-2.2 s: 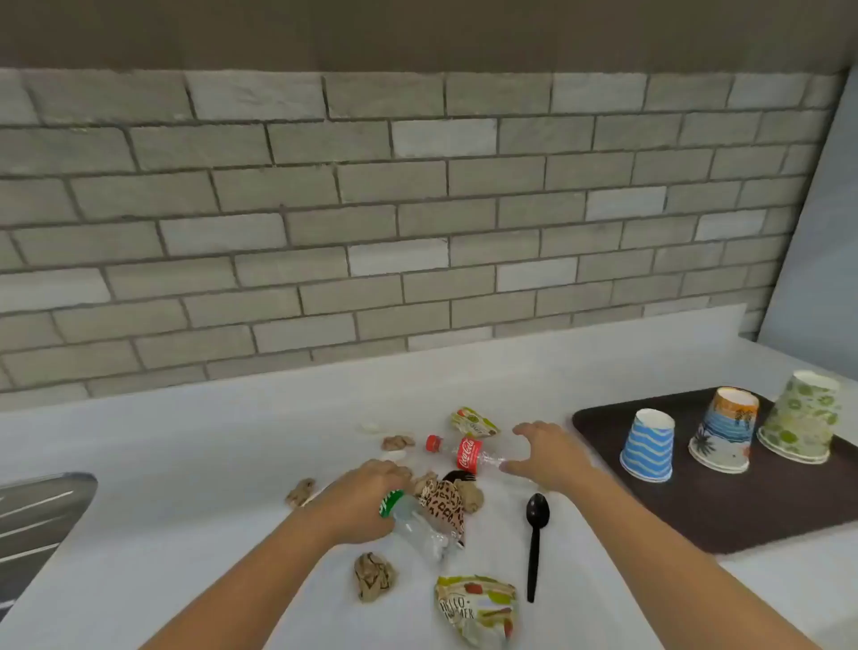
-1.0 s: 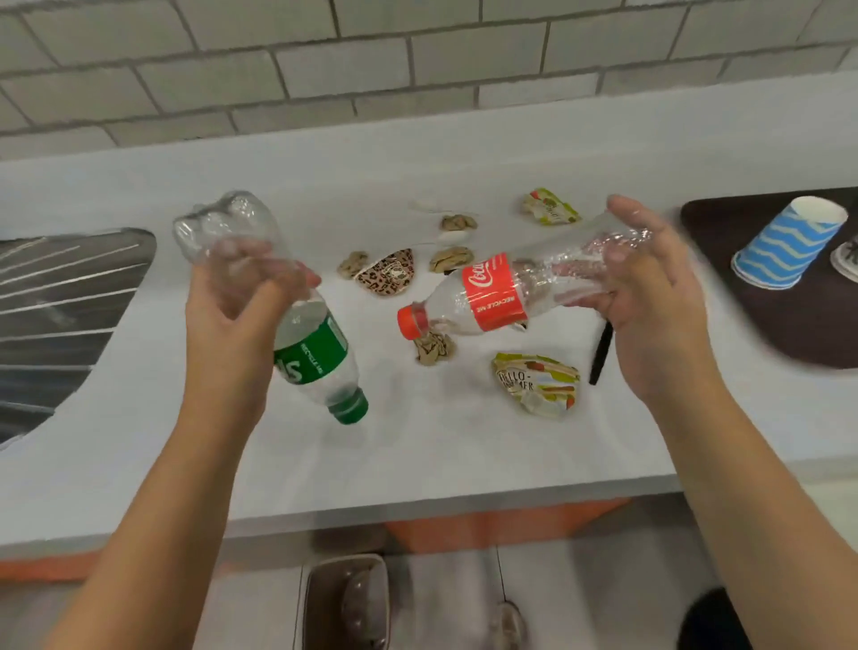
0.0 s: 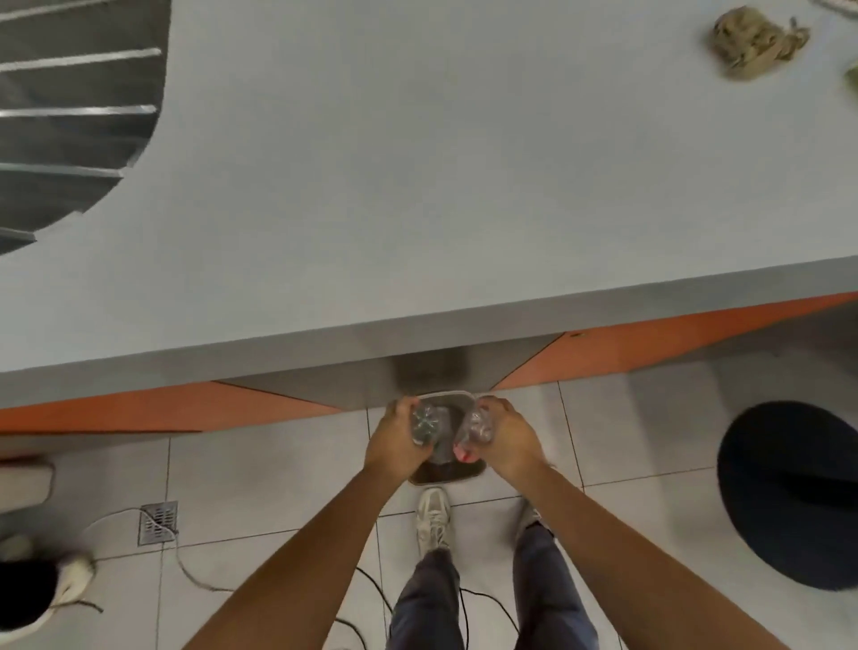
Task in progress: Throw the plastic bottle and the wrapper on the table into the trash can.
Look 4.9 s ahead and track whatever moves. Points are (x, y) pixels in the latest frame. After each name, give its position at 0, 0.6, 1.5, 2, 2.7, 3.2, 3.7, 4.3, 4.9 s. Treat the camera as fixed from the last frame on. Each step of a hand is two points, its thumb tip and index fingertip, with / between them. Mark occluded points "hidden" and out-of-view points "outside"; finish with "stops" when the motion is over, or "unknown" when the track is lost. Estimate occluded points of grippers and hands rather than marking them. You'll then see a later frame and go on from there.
clear bottle with green label: (428, 425) (440, 443) stops
clear Coca-Cola bottle: (473, 432) (451, 427) hidden hidden hidden hidden hidden hidden hidden
crushed leopard-print paper cup: outside outside outside outside (701, 63) (443, 450) hidden hidden hidden
crushed leopard-print paper cup: outside outside outside outside outside (528, 426) (445, 427) hidden hidden
left hand: (440, 443)/(419, 401) (430, 412)/(420, 381) outside outside (702, 56)/outside (442, 453)/(447, 426) (431, 444)/(413, 411) (720, 293)/(766, 290) outside
right hand: (465, 446)/(473, 404) (458, 407)/(466, 384) outside outside outside (523, 424)/(522, 419) (471, 441)/(508, 409) (803, 236)/(772, 243) outside

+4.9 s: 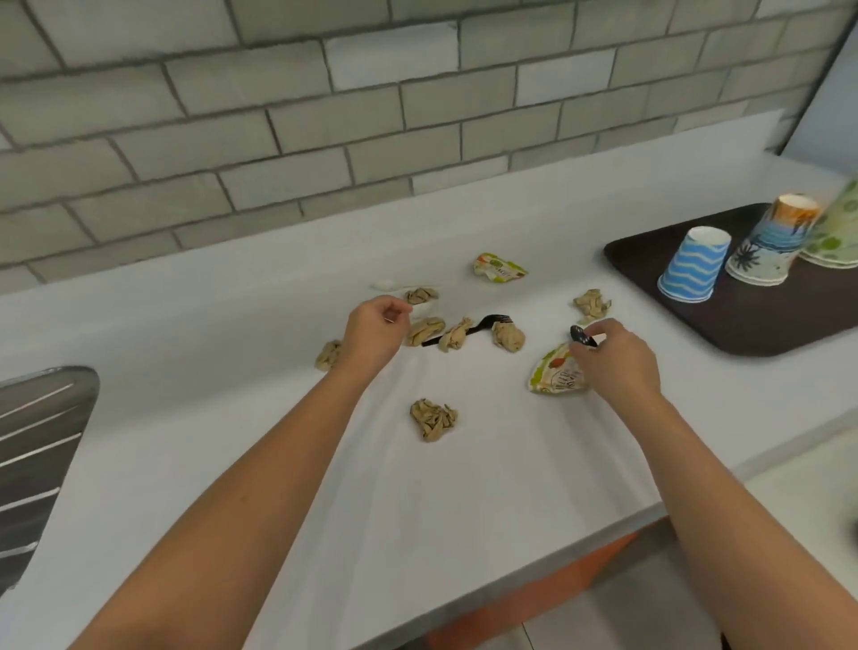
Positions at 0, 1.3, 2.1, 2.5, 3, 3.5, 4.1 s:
black plastic spoon: (586, 336) (468, 302) (484, 296) (464, 292) outside outside outside
black plastic fork: (471, 330) (463, 334) (473, 315) (443, 305) outside outside hidden
white plastic spoon: (390, 284) (431, 261) (384, 217) (337, 249) (241, 570) outside hidden
white plastic spoon: (402, 311) hidden hidden (365, 326) outside outside hidden
left hand: (404, 313)/(412, 310) (429, 273)/(419, 273) (391, 225)/(382, 233) (351, 257)/(362, 275) (238, 610)/outside outside outside
right hand: (574, 342)/(584, 335) (473, 327)/(484, 309) (489, 304)/(492, 296) (459, 315)/(467, 312) outside outside outside

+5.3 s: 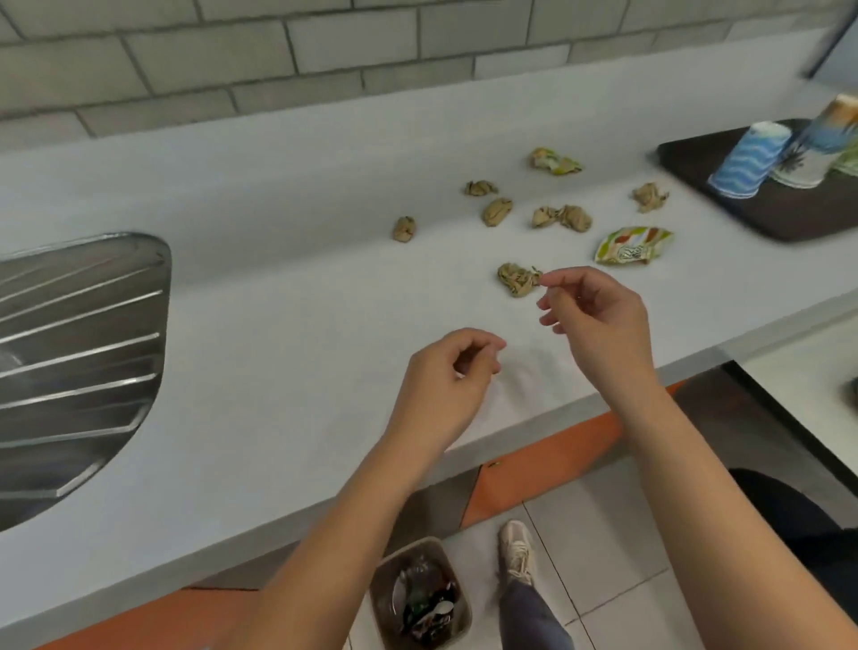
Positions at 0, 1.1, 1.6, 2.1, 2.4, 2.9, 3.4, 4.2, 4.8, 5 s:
crushed fruit-print paper wrapper: (633, 245) (604, 261) (588, 268) (499, 460) (469, 543) (428, 607) stops
crushed fruit-print paper wrapper: (555, 162) (562, 166) (533, 171) (428, 460) (394, 583) (394, 593) hidden hidden hidden hidden
crumpled brown paper ball: (575, 217) (575, 217) (575, 217) (575, 217) (575, 217) (575, 217) (575, 217) (575, 217) (599, 205) (634, 170)
left hand: (490, 347)/(510, 345) (545, 176)/(554, 164) (535, 178)/(534, 171) (440, 453)/(435, 443) (406, 584)/(393, 581) (405, 587)/(368, 576) (441, 526)/(452, 516) (443, 228)/(422, 216) (476, 186)/(495, 179) (515, 205)/(501, 200)
right hand: (556, 290)/(539, 280) (631, 244)/(615, 229) (611, 245)/(602, 229) (499, 461)/(497, 463) (467, 561)/(462, 558) (419, 577)/(436, 540) (484, 456)/(471, 451) (529, 257)/(522, 252) (590, 207)/(593, 201) (625, 174)/(630, 166)

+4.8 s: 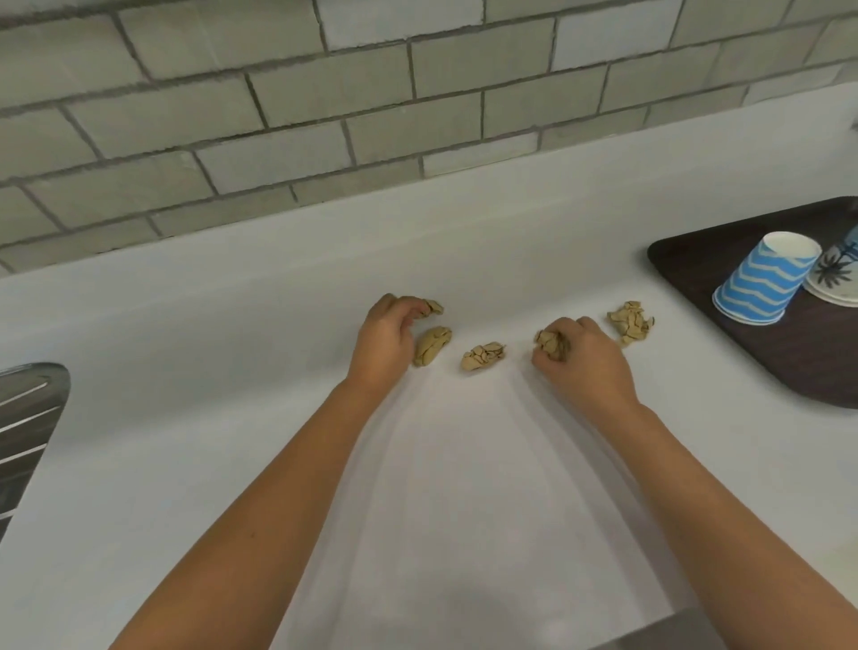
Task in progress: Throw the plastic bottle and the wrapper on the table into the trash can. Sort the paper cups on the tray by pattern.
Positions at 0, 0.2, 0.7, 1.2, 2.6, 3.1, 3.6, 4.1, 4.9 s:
crumpled brown paper ball: (432, 344) (444, 334) hidden hidden outside hidden hidden hidden hidden
crumpled brown paper ball: (551, 344) (599, 297) (573, 332) hidden outside outside hidden hidden hidden
left hand: (395, 321)/(421, 310) (453, 334)/(442, 322) (437, 270)/(433, 255) (423, 330)/(407, 327) outside outside outside outside outside
right hand: (539, 347)/(547, 334) (587, 302)/(596, 289) (581, 338)/(563, 317) (434, 377)/(448, 352) outside outside outside outside outside

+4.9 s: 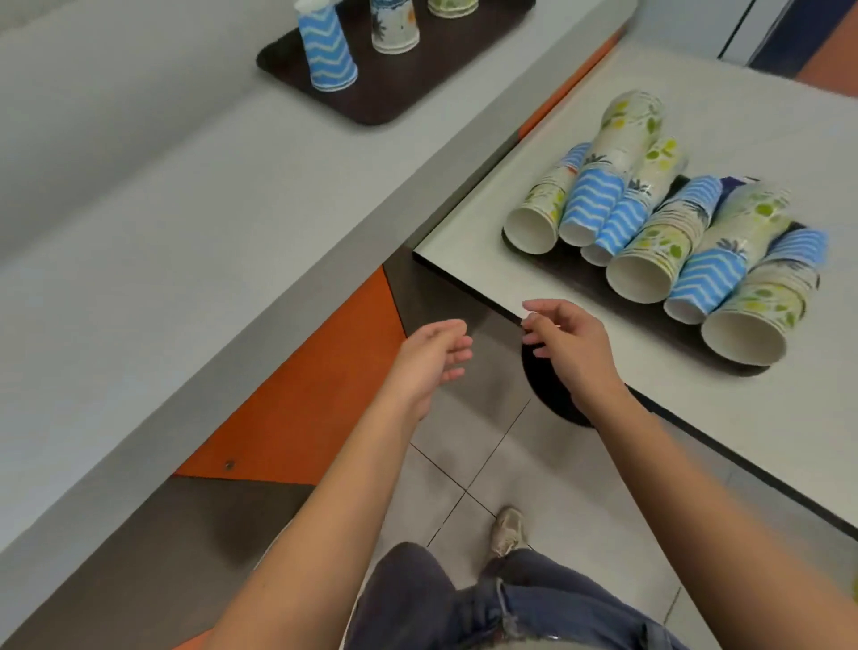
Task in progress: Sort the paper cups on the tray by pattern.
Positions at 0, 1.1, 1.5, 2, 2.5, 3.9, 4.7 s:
blue zigzag paper cups: (800, 249) (800, 249) (805, 244) (826, 243) outside (805, 279) (832, 284)
stack of palm-print paper cups: (784, 279) (784, 279) (789, 274) (797, 283) (810, 243) (741, 175) (756, 149)
stack of citrus-print paper cups: (755, 322) (755, 322) (783, 317) (768, 331) (752, 305) (693, 265) (705, 249)
left hand: (464, 326)/(466, 323) (748, 218)/(740, 217) (831, 307)/(769, 283) (832, 319)/(749, 284) (814, 283)/(771, 230) (735, 229)/(710, 206) (748, 206)/(718, 185)
right hand: (533, 319)/(523, 307) (835, 220)/outside (793, 232)/(820, 256) (822, 238)/(814, 255) outside/(852, 200) (805, 275)/(801, 273) (820, 285)/(833, 275)

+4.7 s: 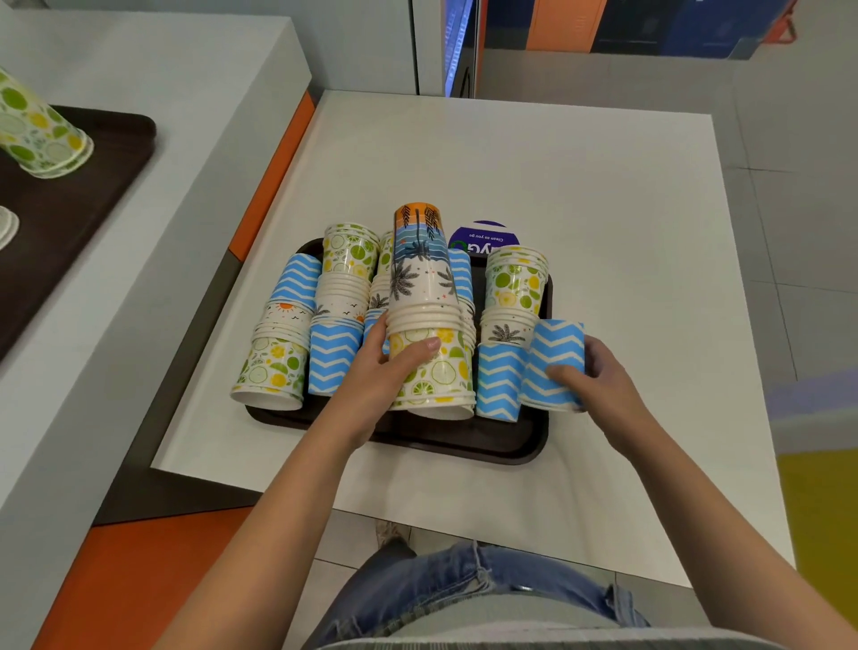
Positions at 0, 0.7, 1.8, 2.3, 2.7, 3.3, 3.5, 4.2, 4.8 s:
blue zigzag paper cups: (554, 363) (546, 347) (533, 372) (534, 349) (533, 358) (505, 392) stops
stack of palm-print paper cups: (422, 265) (494, 251) (492, 242) (493, 217) (480, 211) (408, 236) (415, 251) (490, 303) (585, 309)
stack of citrus-print paper cups: (432, 373) (491, 344) (485, 336) (490, 311) (486, 305) (419, 336) (420, 355) (442, 396) (356, 379)
stack of mixed-pattern paper cups: (507, 332) (507, 332) (507, 332) (527, 276) (517, 281) stops
left hand: (434, 340)/(412, 304) (503, 313)/(488, 295) (490, 306)/(489, 295) (494, 282)/(493, 275) (486, 280)/(478, 267) (423, 315)/(402, 285) (428, 331)/(402, 295) (467, 384)/(422, 313) (385, 408)/(341, 354)
right hand: (544, 369)/(556, 340) (541, 351)/(532, 335) (530, 384)/(517, 344) (527, 357)/(519, 320) (527, 370)/(539, 328) (495, 424)/(515, 366) (517, 394)/(533, 346) (459, 305)/(469, 287) (553, 307)/(570, 292)

